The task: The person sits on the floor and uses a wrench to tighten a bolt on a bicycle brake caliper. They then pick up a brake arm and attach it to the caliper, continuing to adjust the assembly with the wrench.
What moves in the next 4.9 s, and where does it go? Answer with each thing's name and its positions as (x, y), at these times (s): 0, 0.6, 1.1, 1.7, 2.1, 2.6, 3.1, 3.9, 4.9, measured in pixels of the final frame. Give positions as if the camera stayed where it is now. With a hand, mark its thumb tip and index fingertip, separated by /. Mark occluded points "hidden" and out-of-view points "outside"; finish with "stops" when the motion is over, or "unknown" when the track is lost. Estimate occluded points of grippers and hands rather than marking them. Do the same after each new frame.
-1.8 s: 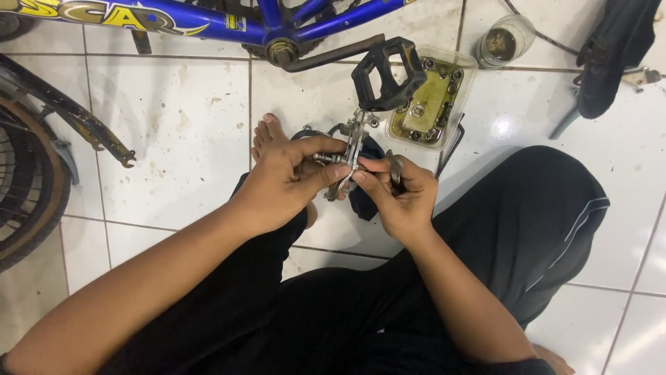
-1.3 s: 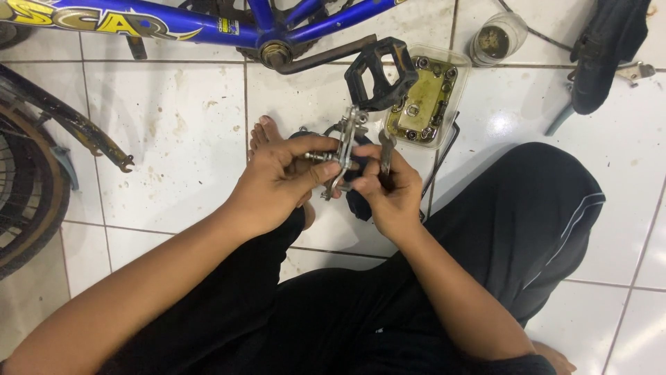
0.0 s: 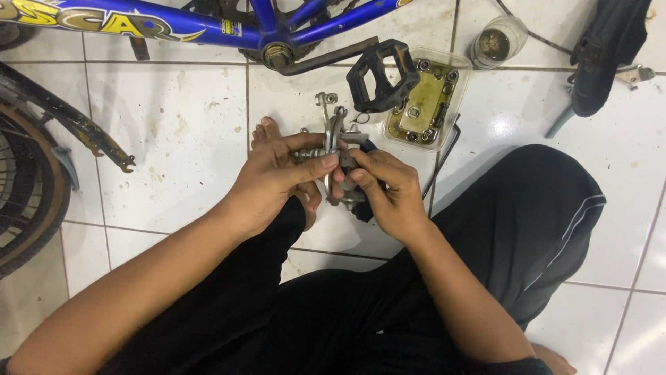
silver brake caliper: (333, 152) (335, 154) (342, 165) (349, 170) (335, 152) (333, 150) stops
open-end wrench: (351, 165) (356, 168) (361, 182) (364, 190) (356, 175) (352, 173) stops
small silver nut: (299, 155) (302, 162) (309, 171) (312, 177) (298, 165) stops
left hand: (332, 162)/(337, 146) (347, 192)/(351, 151) (346, 190)/(365, 163) (353, 196)/(366, 183) (341, 182)/(356, 158) (340, 184)/(350, 157) (336, 176)/(346, 155) (336, 184)/(348, 154) (336, 183)/(347, 154)
right hand: (353, 170)/(350, 149) (365, 173)/(356, 158) (371, 188)/(361, 174) (374, 193)/(362, 177) (359, 178)/(350, 154) (342, 188)/(348, 143) (331, 194)/(349, 139) (330, 188)/(349, 142) (334, 186)/(356, 150)

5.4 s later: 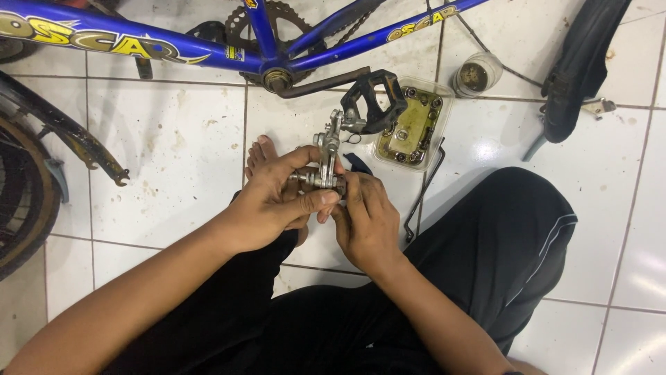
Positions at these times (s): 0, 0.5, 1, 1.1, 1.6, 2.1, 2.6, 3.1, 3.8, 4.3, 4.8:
silver brake caliper: (328, 165) (331, 167) (334, 167) (334, 168) (321, 164) (335, 165) (355, 163) (368, 164) (367, 169) stops
open-end wrench: (341, 189) (343, 190) (346, 190) (346, 190) (340, 190) (367, 179) (398, 181) (415, 179) (398, 176) (404, 180) (401, 184)
small silver nut: (295, 176) hidden hidden hidden hidden hidden hidden hidden hidden (353, 172) (355, 172)
left hand: (330, 196)/(340, 171) (333, 200)/(343, 169) (336, 201)/(345, 171) (337, 201)/(345, 171) (326, 190)/(326, 156) (334, 169)/(346, 140) (338, 167)/(360, 138) (350, 163)/(374, 153) (358, 197)/(366, 157) (349, 182)/(355, 168) (353, 185)/(357, 166)
right hand: (327, 199)/(345, 168) (328, 201)/(344, 172) (334, 197)/(348, 173) (334, 198)/(347, 173) (338, 216)/(337, 167) (359, 173)/(347, 161) (359, 176)/(362, 165) (371, 169)/(374, 159) (375, 168)/(367, 183) (374, 173)/(367, 175) (373, 177)/(367, 165)

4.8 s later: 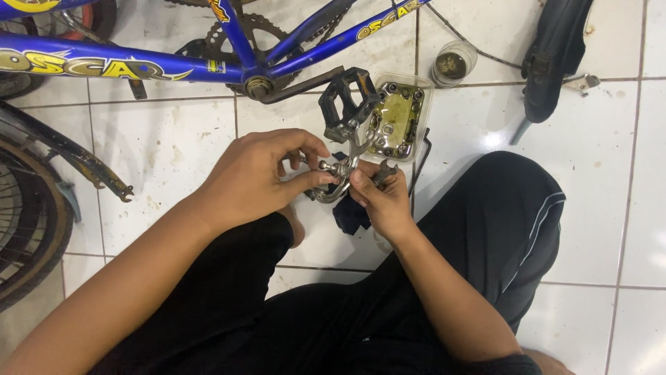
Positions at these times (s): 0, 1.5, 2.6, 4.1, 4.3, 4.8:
left hand: (323, 178)/(325, 159) (325, 172)/(316, 175) (329, 178)/(318, 175) (336, 174)/(314, 182) (337, 175)/(309, 185) (337, 174)/(335, 165)
right hand: (353, 171)/(347, 161) (349, 177)/(337, 165) (356, 174)/(346, 184) (354, 176)/(343, 188) (355, 176)/(341, 184) (361, 174)/(359, 195)

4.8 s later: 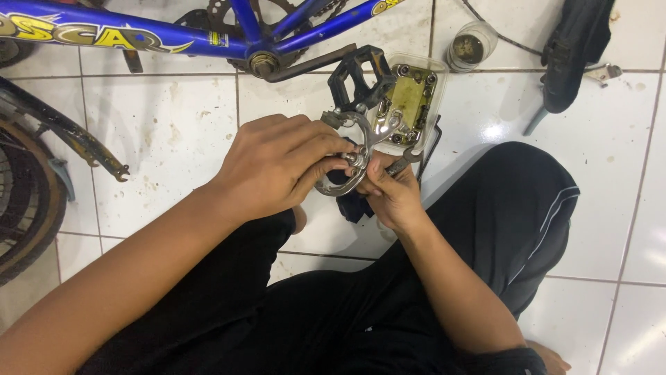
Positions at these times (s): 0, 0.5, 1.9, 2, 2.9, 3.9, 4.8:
left hand: (350, 159)/(348, 149) (347, 153)/(316, 164) (329, 138)/(326, 139) (316, 119)/(319, 137) (335, 160)/(305, 169) (336, 161)/(307, 174) (335, 156)/(295, 176)
right hand: (372, 160)/(369, 182) (359, 160)/(351, 176) (370, 155)/(350, 149) (368, 155)/(347, 147) (361, 160)/(352, 176) (359, 161)/(346, 158) (358, 162)/(347, 167)

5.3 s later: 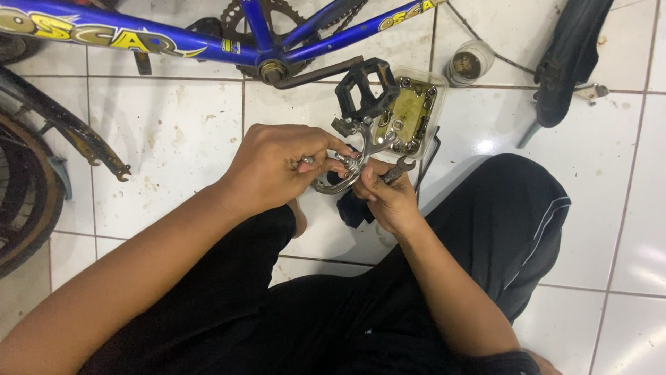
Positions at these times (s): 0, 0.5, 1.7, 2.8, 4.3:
left hand: (341, 160)/(305, 176) (337, 162)/(307, 180) (342, 168)/(306, 183) stops
right hand: (364, 166)/(355, 180) (364, 169)/(355, 175) (361, 170)/(348, 158) stops

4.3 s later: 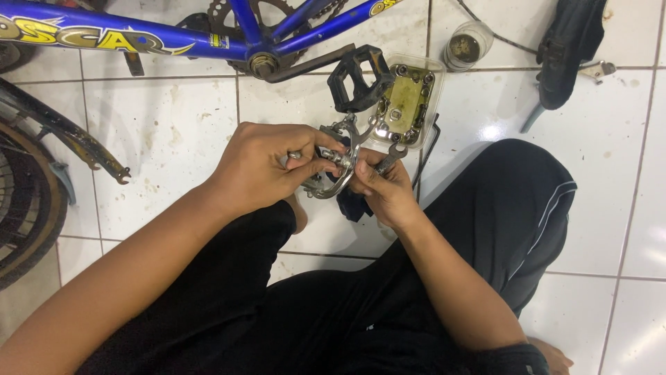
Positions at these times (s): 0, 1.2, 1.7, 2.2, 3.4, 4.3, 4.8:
silver brake caliper: (344, 159) (344, 161) (332, 153) (275, 145) (72, 71) outside outside
open-end wrench: (385, 164) (385, 167) (380, 167) (306, 185) (151, 116) outside outside
small silver nut: (295, 155) (286, 151) (266, 149) (191, 191) outside outside outside
left hand: (335, 163)/(293, 175) (335, 163)/(283, 173) (320, 161)/(265, 173) (253, 186)/(200, 204) outside outside outside
right hand: (358, 162)/(342, 155) (353, 165)/(341, 150) (345, 163)/(332, 148) (282, 156)/(285, 167) (106, 90)/(144, 97) outside outside

